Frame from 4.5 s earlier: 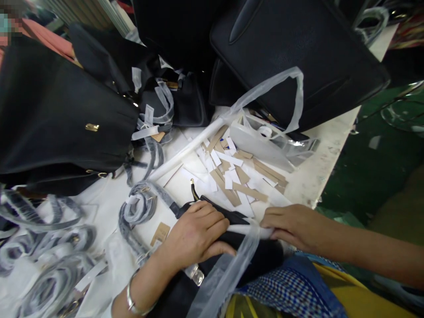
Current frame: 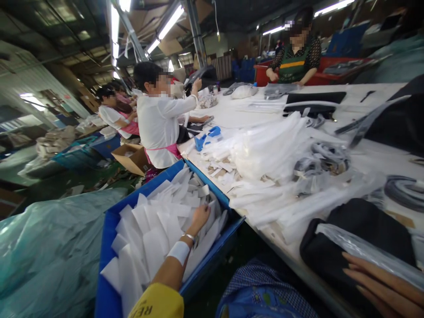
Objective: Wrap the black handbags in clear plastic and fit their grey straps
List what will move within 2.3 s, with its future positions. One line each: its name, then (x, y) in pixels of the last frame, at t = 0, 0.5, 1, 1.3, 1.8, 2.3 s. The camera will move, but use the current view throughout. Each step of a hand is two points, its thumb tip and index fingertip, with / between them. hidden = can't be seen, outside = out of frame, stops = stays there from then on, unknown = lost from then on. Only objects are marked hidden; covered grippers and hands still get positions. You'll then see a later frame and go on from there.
white foam strip: (204, 194) (257, 200) (368, 222) (350, 203) (317, 192) (362, 207)
left hand: (215, 205)/(214, 202) (224, 180)/(225, 177) (359, 199)/(358, 205) (353, 192)/(348, 193) (327, 184)/(314, 179) (354, 218)/(348, 212)

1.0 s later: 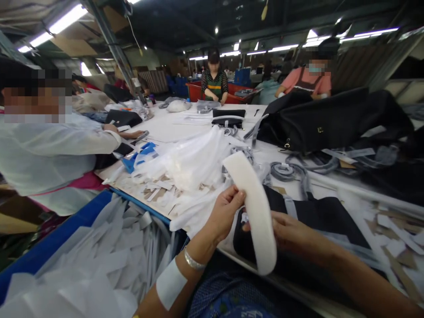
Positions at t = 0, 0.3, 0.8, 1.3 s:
black handbag: (305, 238) (305, 238) (292, 244) (283, 233)
white foam strip: (255, 208) (247, 195) (234, 190) (260, 191)
left hand: (247, 192)/(250, 196) (245, 187)/(246, 187) (237, 182)/(232, 179) (258, 201)/(255, 198)

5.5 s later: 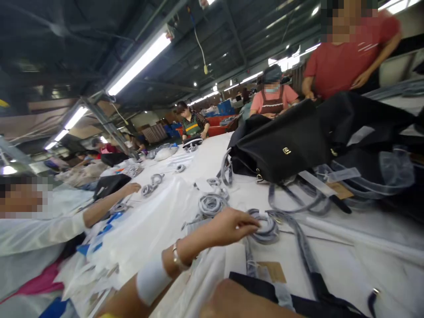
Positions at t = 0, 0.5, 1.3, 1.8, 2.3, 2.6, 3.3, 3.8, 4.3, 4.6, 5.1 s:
black handbag: (291, 307) outside outside outside outside outside outside outside outside outside outside
left hand: (257, 227)/(262, 225) outside outside outside outside outside outside outside outside outside outside
right hand: outside outside outside outside outside outside/(211, 311) (224, 312)/(229, 305) outside/(219, 304) outside outside outside

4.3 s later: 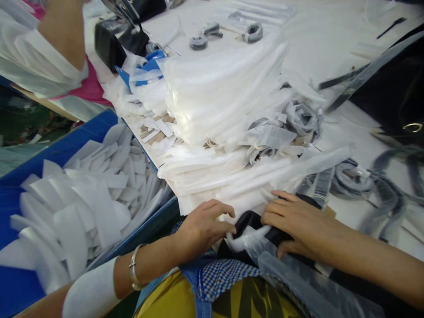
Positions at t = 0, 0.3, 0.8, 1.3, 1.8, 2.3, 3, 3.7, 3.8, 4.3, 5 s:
black handbag: (311, 269) (309, 271) (316, 274) (320, 284) (318, 302) (310, 306) outside outside outside outside outside
white foam strip: (244, 241) (242, 245) (244, 244) (250, 234) hidden hidden hidden hidden hidden hidden hidden
clear plastic band: (308, 287) (308, 287) (308, 287) (308, 287) (313, 289) (322, 296) outside (326, 314) stops
left hand: (224, 229)/(233, 231) (232, 238)/(234, 225) (243, 236)/(236, 229) (246, 220)/(244, 220) (278, 244)/(291, 224) (281, 235)/(278, 200) (309, 291)/(331, 275) outside outside outside outside
right hand: (274, 255)/(263, 229) (271, 245)/(269, 237) (269, 242)/(266, 235) (288, 240)/(274, 217) outside/(364, 313) outside outside outside outside outside outside

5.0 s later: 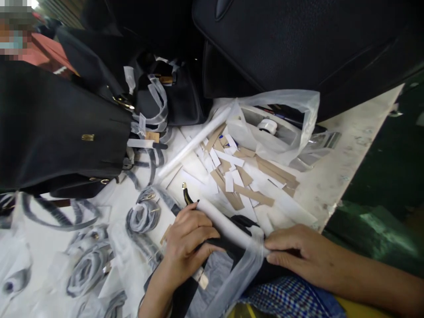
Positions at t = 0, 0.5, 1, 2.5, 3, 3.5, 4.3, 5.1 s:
white foam strip: (232, 231) (231, 237) (251, 241) (239, 235) (237, 233) (239, 240) (239, 242) (250, 234)
left hand: (223, 245)/(219, 236) (217, 246)/(215, 238) (258, 240)/(263, 226) (216, 242)/(208, 222) (205, 230)/(202, 225) (232, 255)/(230, 229) (233, 248)/(234, 233) (249, 252)/(253, 221)
right hand: (264, 257)/(278, 272) (266, 251)/(273, 268) (276, 261)/(265, 261) (274, 258)/(261, 252) unknown

